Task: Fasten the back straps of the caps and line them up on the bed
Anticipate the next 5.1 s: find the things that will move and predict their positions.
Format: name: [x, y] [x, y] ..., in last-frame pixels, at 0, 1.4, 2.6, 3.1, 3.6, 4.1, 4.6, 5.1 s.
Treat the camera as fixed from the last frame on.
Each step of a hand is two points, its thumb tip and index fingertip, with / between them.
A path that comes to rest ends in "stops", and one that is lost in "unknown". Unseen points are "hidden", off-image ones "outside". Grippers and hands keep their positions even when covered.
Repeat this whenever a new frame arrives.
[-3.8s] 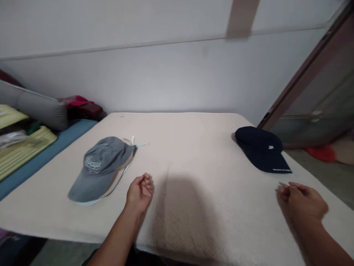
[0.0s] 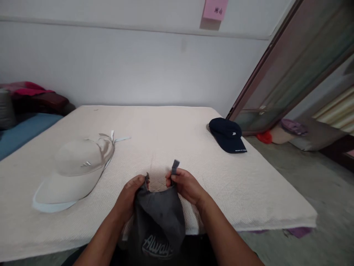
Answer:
gray "Always" baseball cap: [158, 225] [167, 219] stops
left hand: [146, 176]/[149, 182] [168, 176]/[167, 177] [166, 174]/[166, 176] [167, 176]/[167, 181] [166, 179]/[165, 186] stops
right hand: [171, 176]/[168, 176] [167, 177]/[170, 177] [170, 174]/[170, 181] [170, 178]/[173, 184] [171, 181]/[171, 183] [171, 179]/[166, 176] [170, 182]/[166, 178] [176, 172]/[176, 170]

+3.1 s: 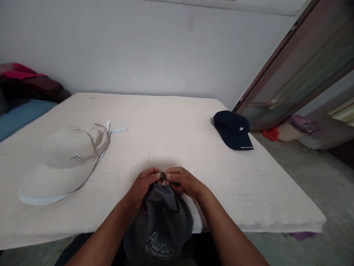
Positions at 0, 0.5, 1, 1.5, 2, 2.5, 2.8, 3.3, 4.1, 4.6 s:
left hand: [163, 174]/[162, 179] [162, 177]/[160, 184] [164, 177]/[163, 182] [164, 181]/[165, 181] [163, 178]/[163, 183] [163, 181]/[163, 180] [167, 181]/[164, 181] [169, 182]/[164, 183] [167, 182]/[164, 180] [163, 180]/[163, 179]
right hand: [166, 176]/[169, 183] [167, 180]/[167, 181] [167, 177]/[162, 173] [166, 180]/[162, 176] [174, 170]/[174, 167] [172, 175]/[171, 172] [170, 179]/[169, 176] [170, 180]/[169, 178] [169, 179]/[168, 177] [167, 178]/[166, 174]

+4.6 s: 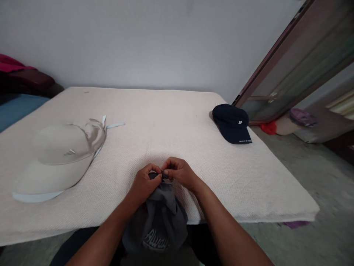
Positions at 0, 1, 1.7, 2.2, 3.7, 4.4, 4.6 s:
gray "Always" baseball cap: [157, 218] [158, 216] [158, 216] [157, 212] [160, 202] [146, 172] [158, 157]
left hand: [161, 175]/[160, 174] [163, 174]/[160, 177] [160, 176]/[159, 179] [152, 173]/[154, 175] [153, 171]/[163, 174] [113, 148]/[118, 137] [126, 147]/[134, 143]
right hand: [164, 172]/[164, 169] [164, 172]/[163, 169] [162, 179]/[159, 175] [166, 176]/[164, 171] [179, 154]/[178, 154] [188, 182]/[180, 167] [195, 163]/[191, 153]

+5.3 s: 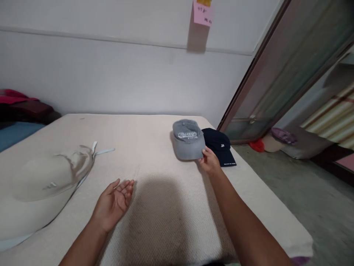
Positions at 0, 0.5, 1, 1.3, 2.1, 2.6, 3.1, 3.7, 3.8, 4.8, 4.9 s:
gray "Always" baseball cap: [188, 139] [190, 147] stops
beige baseball cap: [40, 190] [40, 190] [40, 190] [40, 190] [40, 176] [112, 187] [138, 228] outside outside outside outside
left hand: [123, 183]/[127, 180] [104, 197]/[101, 196] [47, 226]/[40, 228] [28, 237]/[24, 238] [38, 205]/[51, 204] [103, 239]/[118, 233] [90, 251]/[116, 236] [91, 236]/[99, 230] [99, 245]/[110, 231] [117, 225]/[123, 225] [119, 226]/[125, 223]
right hand: [201, 149]/[204, 146] [202, 163]/[207, 159] [190, 178]/[190, 174] [184, 181]/[184, 178] [184, 180]/[185, 178] [156, 188]/[142, 195] [162, 201]/[158, 194] [138, 221]/[135, 214] [142, 207]/[141, 206] [135, 212]/[134, 223] [135, 213]/[134, 224]

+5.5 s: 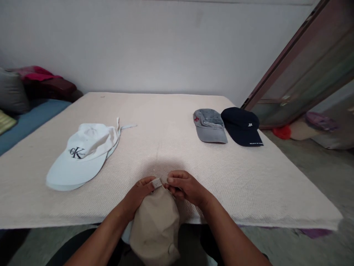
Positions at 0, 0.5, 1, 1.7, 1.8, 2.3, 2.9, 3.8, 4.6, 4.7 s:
beige baseball cap: [155, 225] [155, 225] [156, 227] [156, 229] [157, 229] [157, 230] [158, 229] [156, 226] [158, 230] [158, 231]
left hand: [160, 182]/[163, 186] [160, 184]/[162, 188] [160, 184]/[163, 193] [161, 189]/[160, 197] [161, 189]/[159, 197] [163, 191]/[163, 197] [163, 189]/[165, 193] [158, 188]/[163, 187] [162, 194]/[165, 190] [163, 195]/[166, 194]
right hand: [168, 179]/[168, 186] [167, 184]/[168, 190] [167, 188]/[169, 195] [167, 190]/[169, 196] [166, 190]/[170, 195] [166, 190]/[169, 195] [163, 187]/[162, 184] [168, 185]/[164, 183] [166, 190]/[165, 186] [166, 190]/[165, 186]

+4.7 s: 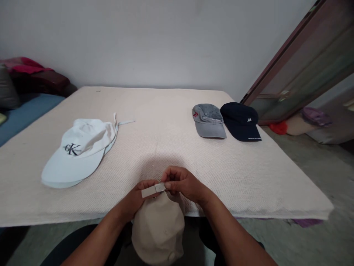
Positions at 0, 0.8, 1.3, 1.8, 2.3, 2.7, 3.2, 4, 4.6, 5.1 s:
beige baseball cap: [158, 226] [159, 227] [159, 226] [159, 228] [159, 225] [145, 200] [139, 172] [179, 114] [174, 117] [174, 117]
left hand: [162, 191]/[166, 189] [161, 193]/[165, 191] [160, 192]/[163, 190] [154, 181]/[161, 191] [161, 190]/[164, 197] [121, 158]/[129, 161] [106, 152]/[112, 141] [136, 160]/[138, 159] [109, 164]/[107, 165] [60, 175]/[56, 172]
right hand: [165, 186]/[165, 182] [164, 187]/[163, 184] [165, 186]/[163, 178] [161, 190]/[161, 184] [160, 191]/[159, 186] [171, 178]/[164, 181] [177, 176]/[173, 170] [192, 123]/[192, 125] [166, 147]/[168, 145] [95, 161]/[100, 158]

